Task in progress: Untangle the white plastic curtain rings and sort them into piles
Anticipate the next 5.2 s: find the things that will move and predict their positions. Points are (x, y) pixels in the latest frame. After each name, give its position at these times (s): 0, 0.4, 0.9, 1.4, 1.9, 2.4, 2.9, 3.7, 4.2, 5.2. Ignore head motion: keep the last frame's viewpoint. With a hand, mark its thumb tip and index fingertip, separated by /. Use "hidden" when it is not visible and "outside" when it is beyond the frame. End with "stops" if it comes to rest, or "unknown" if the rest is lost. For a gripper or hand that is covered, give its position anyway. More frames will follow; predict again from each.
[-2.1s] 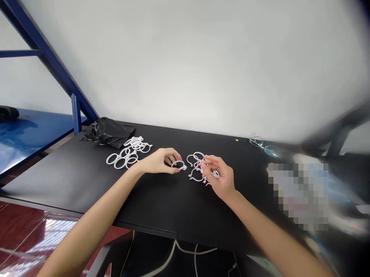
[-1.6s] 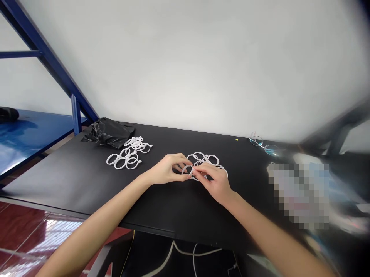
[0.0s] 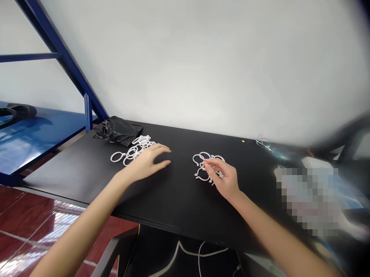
white plastic curtain ring: (198, 159) (197, 159) (197, 163) (192, 161) (132, 150) hidden hidden hidden hidden hidden
white plastic curtain ring: (203, 175) (203, 175) (203, 175) (203, 175) (203, 175) (203, 175) (205, 173) (195, 166) (206, 165) (198, 167)
left hand: (169, 162)/(172, 154) (196, 165)/(197, 165) (203, 170)/(204, 158) (198, 167)/(199, 158) (139, 151)/(136, 144) (205, 186)/(205, 167) (202, 177)/(199, 174) (187, 166)/(192, 164) (204, 179)/(208, 159) (206, 163)/(206, 171)
right hand: (208, 165)/(204, 163) (213, 161)/(210, 160) (206, 167)/(202, 163) (205, 168)/(204, 157) (207, 166)/(206, 161) (213, 161)/(211, 161) (215, 161)/(212, 161) (204, 168)/(202, 166) (200, 171)/(204, 162) (205, 168)/(205, 173)

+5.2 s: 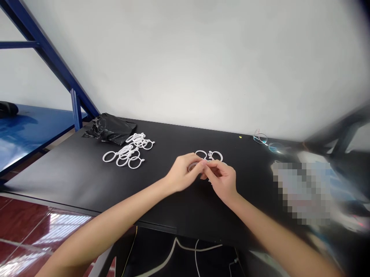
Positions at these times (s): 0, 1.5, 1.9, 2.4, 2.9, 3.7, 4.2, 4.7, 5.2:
white plastic curtain ring: (201, 154) (200, 154) (197, 160) (196, 162) (126, 145) hidden hidden hidden hidden
white plastic curtain ring: (217, 156) (217, 156) (217, 156) (217, 156) (216, 156) (214, 156) (200, 148) (200, 151) (202, 159)
left hand: (204, 161)/(203, 169) (200, 160)/(198, 160) (202, 168)/(198, 166) (202, 170)/(191, 161) (133, 147)/(129, 143) (207, 158)/(216, 158) (204, 148)/(206, 154) stops
right hand: (202, 166)/(202, 171) (222, 155)/(215, 157) (204, 162)/(202, 160) (205, 164)/(204, 163) (210, 158)/(207, 156) (227, 148)/(224, 148) (218, 151)/(218, 150) (207, 162)/(203, 161) (204, 163)/(203, 162)

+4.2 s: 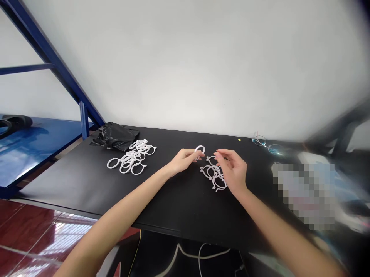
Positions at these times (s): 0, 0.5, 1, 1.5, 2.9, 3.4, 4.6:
white plastic curtain ring: (199, 152) (199, 155) (200, 162) (184, 157) hidden hidden hidden
white plastic curtain ring: hidden hidden hidden hidden (204, 159) (197, 163) (156, 148)
left hand: (202, 151)/(206, 157) (203, 154)/(203, 154) (202, 153)/(203, 157) (190, 156)/(186, 158) (208, 164)/(212, 158) (207, 170)/(204, 161) (207, 176)/(209, 162)
right hand: (216, 154)/(216, 153) (206, 165)/(203, 164) (203, 166)/(202, 165) (204, 165)/(206, 154) (208, 159)/(206, 164) (208, 163)/(204, 164) (206, 161)/(207, 158)

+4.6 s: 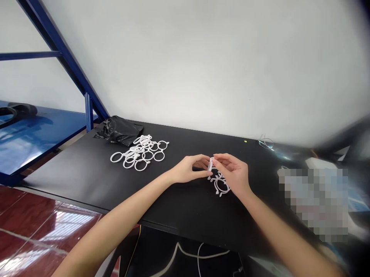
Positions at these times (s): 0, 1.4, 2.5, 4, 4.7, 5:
white plastic curtain ring: (210, 165) (168, 150) stops
white plastic curtain ring: hidden (216, 173) (211, 168) (164, 149) stops
white plastic curtain ring: hidden hidden hidden (219, 173) (212, 161) (209, 163)
left hand: (212, 177)/(214, 162) (170, 152)/(169, 147) (218, 176)/(219, 170) (207, 174)/(210, 168) (215, 170)/(214, 159) (214, 169)/(215, 157)
right hand: (213, 161)/(214, 158) (212, 178)/(207, 173) (213, 163)/(212, 167) (218, 168)/(219, 169) (211, 162)/(209, 160) (211, 164)/(209, 165)

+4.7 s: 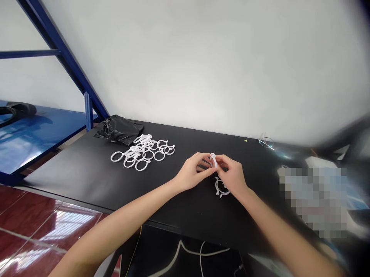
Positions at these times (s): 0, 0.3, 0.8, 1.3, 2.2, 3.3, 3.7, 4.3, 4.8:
white plastic curtain ring: (213, 161) (210, 163) (207, 166) (207, 166) (169, 145) hidden hidden hidden hidden
white plastic curtain ring: hidden hidden hidden hidden hidden (219, 163) (221, 160) (223, 161) (209, 163)
white plastic curtain ring: hidden hidden hidden hidden hidden (205, 171) (199, 163) (203, 166) hidden
left hand: (216, 170)/(215, 159) (215, 169)/(216, 157) (215, 171)/(215, 160) (214, 167)/(211, 173) (173, 144)/(172, 141) (204, 168)/(205, 169) (195, 160)/(196, 162) (200, 164)/(203, 165) (215, 171)/(215, 156)
right hand: (212, 161)/(210, 160) (212, 164)/(210, 164) (213, 160)/(214, 161) (212, 164)/(212, 168) (226, 180)/(222, 177) (220, 158)/(222, 157) (218, 159)/(220, 155) (221, 157)/(223, 158) (212, 160)/(214, 160)

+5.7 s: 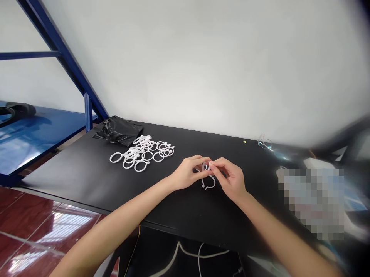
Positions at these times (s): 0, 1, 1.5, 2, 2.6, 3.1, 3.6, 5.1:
white plastic curtain ring: (206, 166) (171, 144) (171, 144) (171, 144) hidden hidden hidden hidden
white plastic curtain ring: hidden (207, 161) (205, 162) (203, 164) (184, 147) (173, 145) (176, 144) hidden
white plastic curtain ring: (209, 181) (209, 181) (209, 181) (209, 181) (209, 181) (206, 179) (206, 166) (176, 144)
left hand: (214, 172)/(215, 165) (193, 157)/(196, 152) (209, 170)/(211, 156) (209, 173)/(207, 163) (187, 151)/(188, 142) (174, 149)/(170, 141) (214, 176)/(211, 157) (175, 144)/(176, 137)
right hand: (212, 166)/(209, 168) (216, 167)/(209, 167) (207, 167)/(211, 163) (210, 167)/(208, 167) (205, 175)/(203, 163) (207, 173)/(208, 176) (205, 164)/(206, 167) (214, 163)/(211, 159)

